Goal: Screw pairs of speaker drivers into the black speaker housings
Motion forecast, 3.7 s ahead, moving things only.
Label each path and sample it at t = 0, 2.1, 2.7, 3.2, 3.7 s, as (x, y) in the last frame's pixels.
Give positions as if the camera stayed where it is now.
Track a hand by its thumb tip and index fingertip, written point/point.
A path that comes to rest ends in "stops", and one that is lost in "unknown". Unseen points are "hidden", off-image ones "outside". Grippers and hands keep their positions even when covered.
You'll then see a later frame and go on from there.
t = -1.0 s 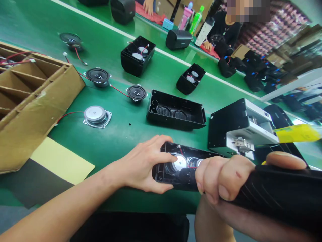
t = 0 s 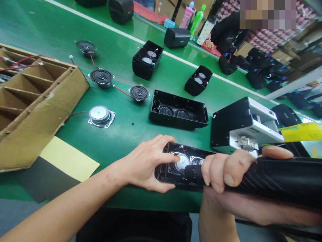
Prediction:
black electric screwdriver: (257, 177) hidden outside (262, 186) (253, 180)
left hand: (172, 186)/(179, 163) (176, 177)/(182, 183) (174, 192)/(184, 163) (170, 183)/(181, 163) (171, 182)/(181, 163)

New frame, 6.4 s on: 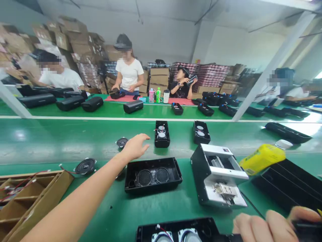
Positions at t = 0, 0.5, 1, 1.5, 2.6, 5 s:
black speaker driver with red wire: (122, 143) (129, 140) (104, 207) (104, 203) (97, 227) (97, 227)
left hand: (149, 146)/(148, 140) (133, 142)/(130, 138) (101, 214)/(112, 199) (104, 210)/(115, 194) outside/(155, 241) outside

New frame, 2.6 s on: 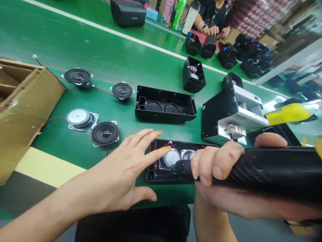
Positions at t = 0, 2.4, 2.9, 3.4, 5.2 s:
black electric screwdriver: (249, 169) (251, 177) (229, 168) (226, 165) outside
left hand: (152, 189)/(169, 149) (161, 188)/(173, 156) (163, 180)/(172, 157) (164, 180)/(172, 158) (150, 162)/(152, 164)

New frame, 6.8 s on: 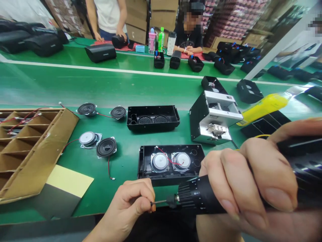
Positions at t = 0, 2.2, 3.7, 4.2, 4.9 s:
black electric screwdriver: (262, 182) hidden hidden (217, 115) (208, 115)
left hand: (152, 205)/(152, 216) (164, 192)/(155, 222) unknown

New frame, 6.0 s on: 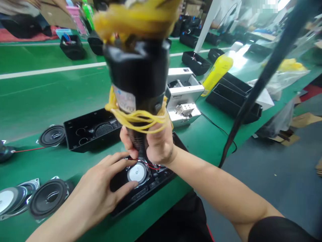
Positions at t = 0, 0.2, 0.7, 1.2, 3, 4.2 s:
black electric screwdriver: (138, 87) (132, 99) (107, 113) (214, 73) hidden (126, 193)
left hand: (138, 179)/(138, 165) (137, 179)/(137, 164) (138, 181)/(135, 166) (133, 180)/(133, 163) (134, 200)/(135, 175) (135, 201)/(136, 177)
right hand: (151, 122)/(131, 134) (145, 127)/(128, 135) (125, 147)/(127, 147) (239, 95)/(179, 89) unknown

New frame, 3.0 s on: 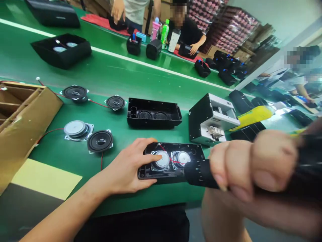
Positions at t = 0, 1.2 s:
black electric screwdriver: (267, 168) (202, 155)

